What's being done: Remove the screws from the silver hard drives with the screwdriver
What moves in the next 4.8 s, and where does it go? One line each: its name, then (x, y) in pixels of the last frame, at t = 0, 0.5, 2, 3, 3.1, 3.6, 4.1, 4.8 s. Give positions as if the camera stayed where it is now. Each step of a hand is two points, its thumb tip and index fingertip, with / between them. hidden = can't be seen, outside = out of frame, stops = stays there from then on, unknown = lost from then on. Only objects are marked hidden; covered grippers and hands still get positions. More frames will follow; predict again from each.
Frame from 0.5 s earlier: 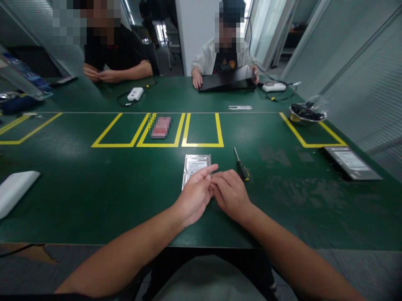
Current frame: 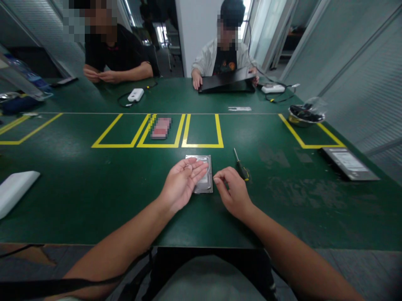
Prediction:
left hand: (194, 166)/(195, 160) (169, 163)/(170, 153) (208, 190)/(213, 185) (207, 184)/(209, 184) (207, 184)/(209, 184) (209, 183)/(209, 182) (212, 182)/(211, 183) (211, 193)/(211, 193)
right hand: (218, 179)/(215, 184) (218, 179)/(217, 184) (212, 183)/(211, 187) (210, 182)/(211, 188) (210, 182)/(211, 187) (211, 181)/(213, 188) (212, 181)/(213, 186) (221, 172)/(222, 178)

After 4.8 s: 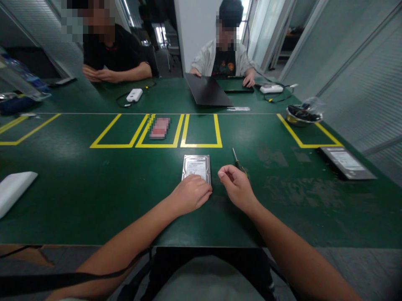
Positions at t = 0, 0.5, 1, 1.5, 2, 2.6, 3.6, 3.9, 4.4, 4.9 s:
black and yellow screwdriver: (239, 164) (239, 164) (239, 165) (244, 160) (249, 165) (239, 162) (224, 174) stops
right hand: (220, 172)/(220, 178) (221, 171)/(221, 176) (236, 172)/(241, 163) (245, 165)/(244, 157) (270, 145)/(261, 147) (247, 154)/(247, 146) (221, 173)/(222, 167) (220, 173)/(221, 167) (219, 173)/(219, 166) (219, 178)/(216, 171)

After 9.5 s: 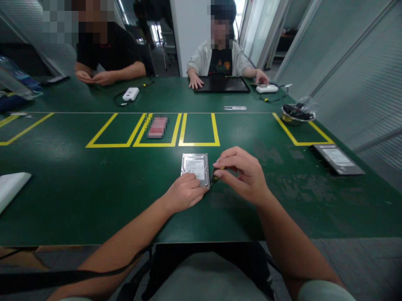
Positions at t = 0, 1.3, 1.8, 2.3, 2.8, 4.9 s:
left hand: (204, 192)/(206, 190) (205, 192)/(205, 191) (204, 191)/(205, 191) (204, 192)/(204, 191) (204, 192)/(206, 191) (209, 189)/(212, 185)
right hand: (218, 174)/(215, 168) (219, 174)/(210, 167) (217, 178)/(208, 169) (218, 177)/(208, 167) (222, 174)/(207, 165) (213, 179)/(211, 172)

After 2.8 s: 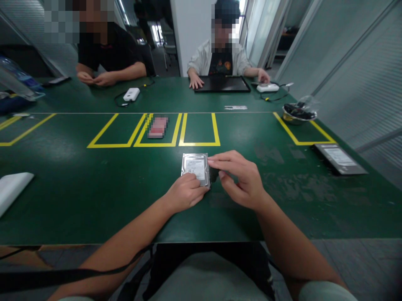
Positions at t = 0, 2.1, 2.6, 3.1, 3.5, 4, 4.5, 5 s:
left hand: (204, 192)/(206, 191) (209, 189)/(213, 185) unknown
right hand: (222, 174)/(207, 165) (213, 179)/(211, 172) (217, 178)/(208, 170) (217, 177)/(208, 171) (217, 177)/(212, 172) (217, 176)/(211, 172) (215, 179)/(209, 173) (213, 180)/(207, 172)

